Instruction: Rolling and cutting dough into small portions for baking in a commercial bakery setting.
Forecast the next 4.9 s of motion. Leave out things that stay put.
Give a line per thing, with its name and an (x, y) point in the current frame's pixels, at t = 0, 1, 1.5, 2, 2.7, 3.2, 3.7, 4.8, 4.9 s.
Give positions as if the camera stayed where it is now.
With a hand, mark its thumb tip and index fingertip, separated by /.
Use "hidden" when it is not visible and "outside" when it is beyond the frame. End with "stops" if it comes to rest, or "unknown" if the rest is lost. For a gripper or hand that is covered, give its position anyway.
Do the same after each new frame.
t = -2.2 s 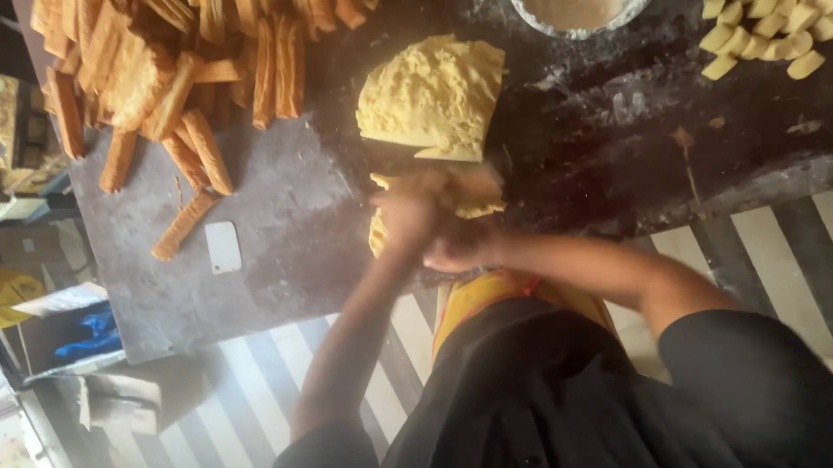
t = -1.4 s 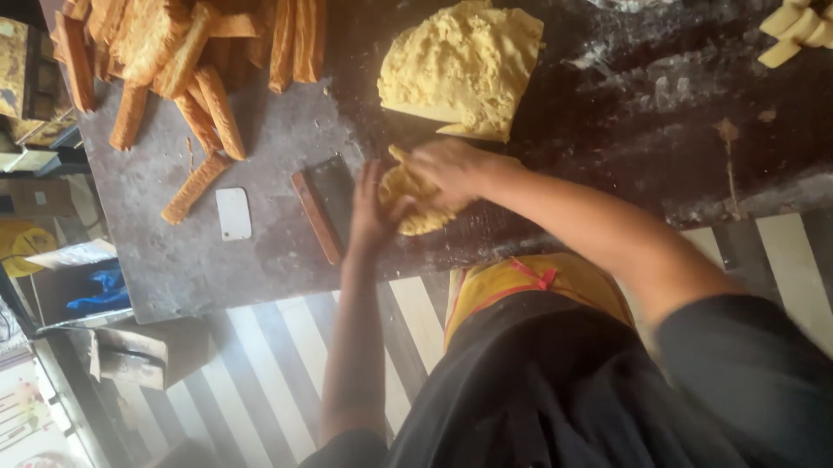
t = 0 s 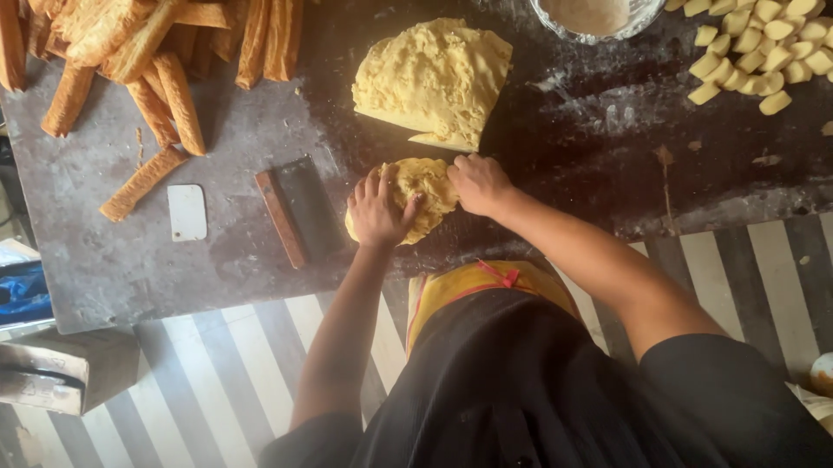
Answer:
left hand: (419, 194)/(390, 165) (427, 204)/(398, 171) (433, 192)/(404, 163) (432, 193)/(406, 162) (432, 185)/(403, 157) (436, 227)/(420, 193) (398, 176)/(385, 157) (415, 210)/(396, 182) (414, 204)/(394, 178)
right hand: (463, 186)/(460, 174) (421, 121)/(444, 56) (562, 96)/(570, 75) (535, 79)/(529, 68) (437, 117)/(451, 39) (421, 185)/(414, 171) (395, 178)/(394, 159) (415, 208)/(403, 183) (415, 207)/(401, 182)

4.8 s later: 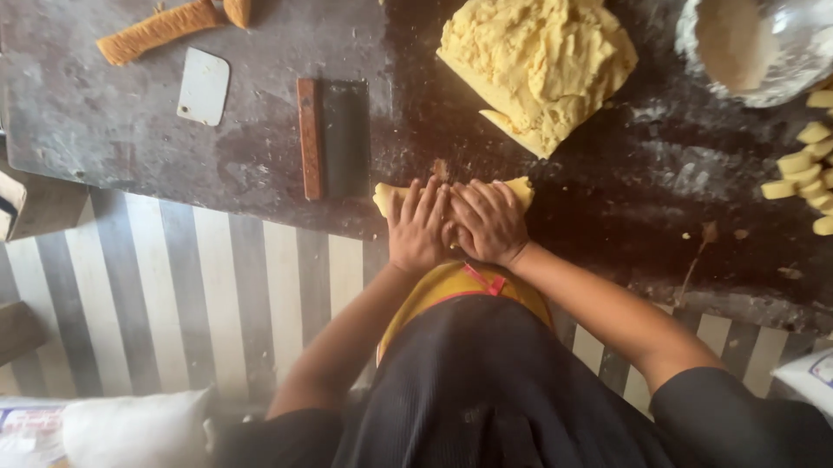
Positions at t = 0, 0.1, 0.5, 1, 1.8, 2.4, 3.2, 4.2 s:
yellow dough portion: (452, 200) (454, 194) (453, 216) (480, 253) (468, 240) (497, 251) (633, 234) (623, 230)
left hand: (453, 219)/(444, 185) (454, 213)/(444, 180) (449, 195)/(439, 168) (452, 259)/(449, 231) (429, 246)/(401, 227) (454, 249)/(455, 221) (564, 212)/(559, 191) (640, 262)/(614, 217)
right hand: (455, 220)/(454, 191) (456, 219)/(452, 189) (457, 198)/(454, 167) (504, 270)/(502, 244) (502, 239)/(528, 213) (522, 240)/(534, 211) (711, 245)/(732, 220) (608, 278)/(631, 225)

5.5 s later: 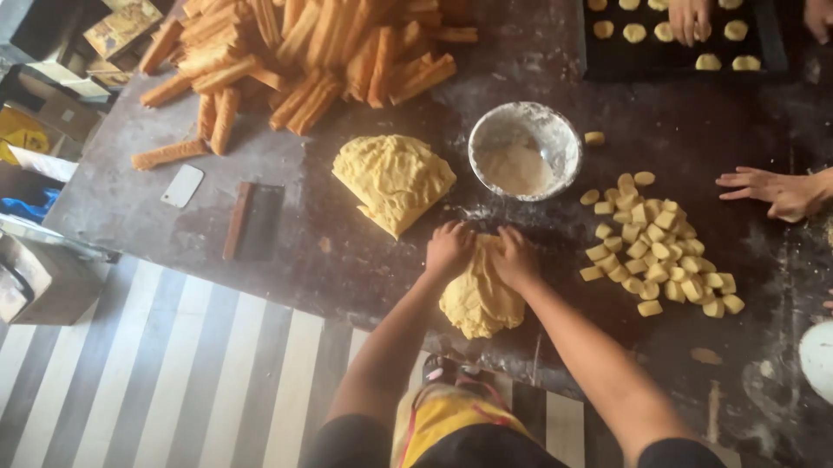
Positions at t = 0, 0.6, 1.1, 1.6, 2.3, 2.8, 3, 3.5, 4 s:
yellow dough portion: (482, 289) (480, 288) (464, 308) (469, 288) (491, 274) (489, 259) (486, 263) (488, 252) (478, 314)
left hand: (475, 229)/(473, 219) (475, 340)/(479, 304) (464, 278)/(465, 257) (476, 265)/(472, 241) (471, 312)/(479, 288) (481, 267)/(481, 242) (482, 273)/(481, 245) (469, 271)/(483, 226) (463, 344)/(471, 324)
right hand: (489, 245)/(500, 226) (473, 332)/(487, 302) (474, 272)/(477, 269) (481, 259)/(486, 245) (482, 318)/(494, 292) (491, 265)/(495, 248) (488, 271)/(492, 251) (487, 259)/(501, 235) (467, 351)/(479, 327)

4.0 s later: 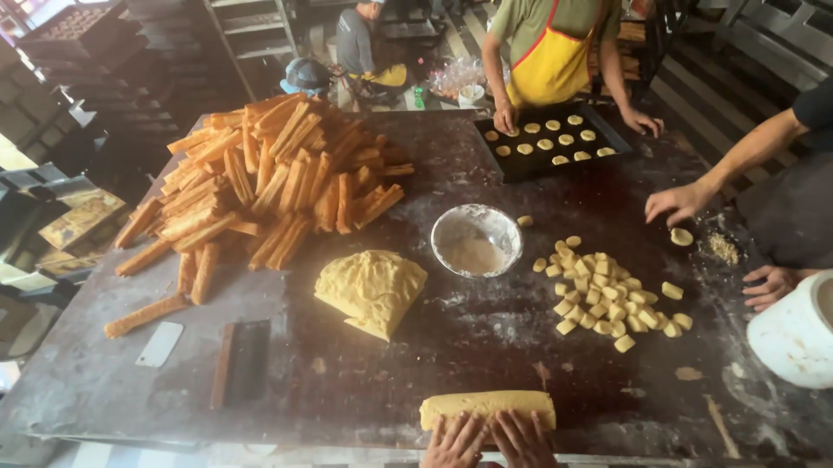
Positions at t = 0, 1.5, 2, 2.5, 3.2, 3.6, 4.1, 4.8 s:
yellow dough portion: (487, 411) (476, 328) (483, 357) (481, 370) (481, 360) (476, 365) (454, 360) (471, 394)
left hand: (481, 451)/(484, 423) (477, 303)/(467, 307) (496, 420)/(488, 377) (482, 352)/(473, 355) (485, 355)/(471, 312) (480, 378)/(475, 346) (479, 354)/(460, 333) (458, 441)/(452, 402)
right hand: (487, 459)/(492, 425) (465, 335)/(476, 299) (499, 408)/(495, 382) (489, 355)/(486, 342) (495, 343)/(497, 319) (497, 375)/(495, 344) (487, 357)/(490, 332) (489, 438)/(481, 408)

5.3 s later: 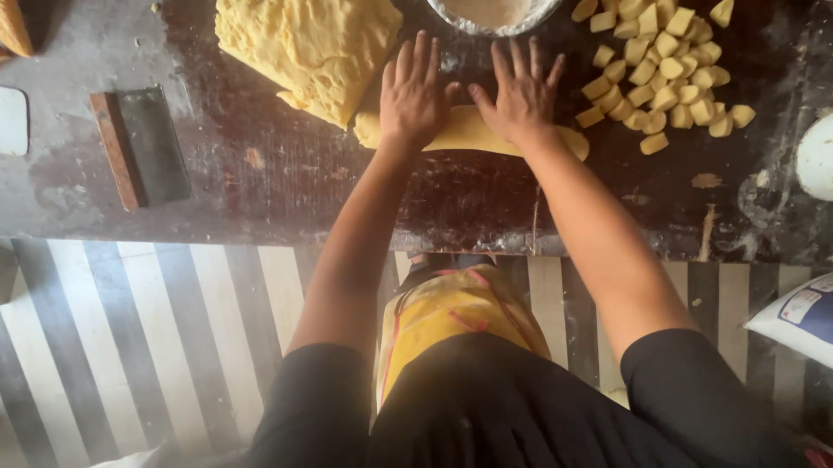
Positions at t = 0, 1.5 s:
yellow dough portion: (469, 130) (462, 146)
left hand: (458, 85)/(430, 38) (398, 273)/(381, 249)
right hand: (471, 86)/(498, 42) (488, 2)/outside

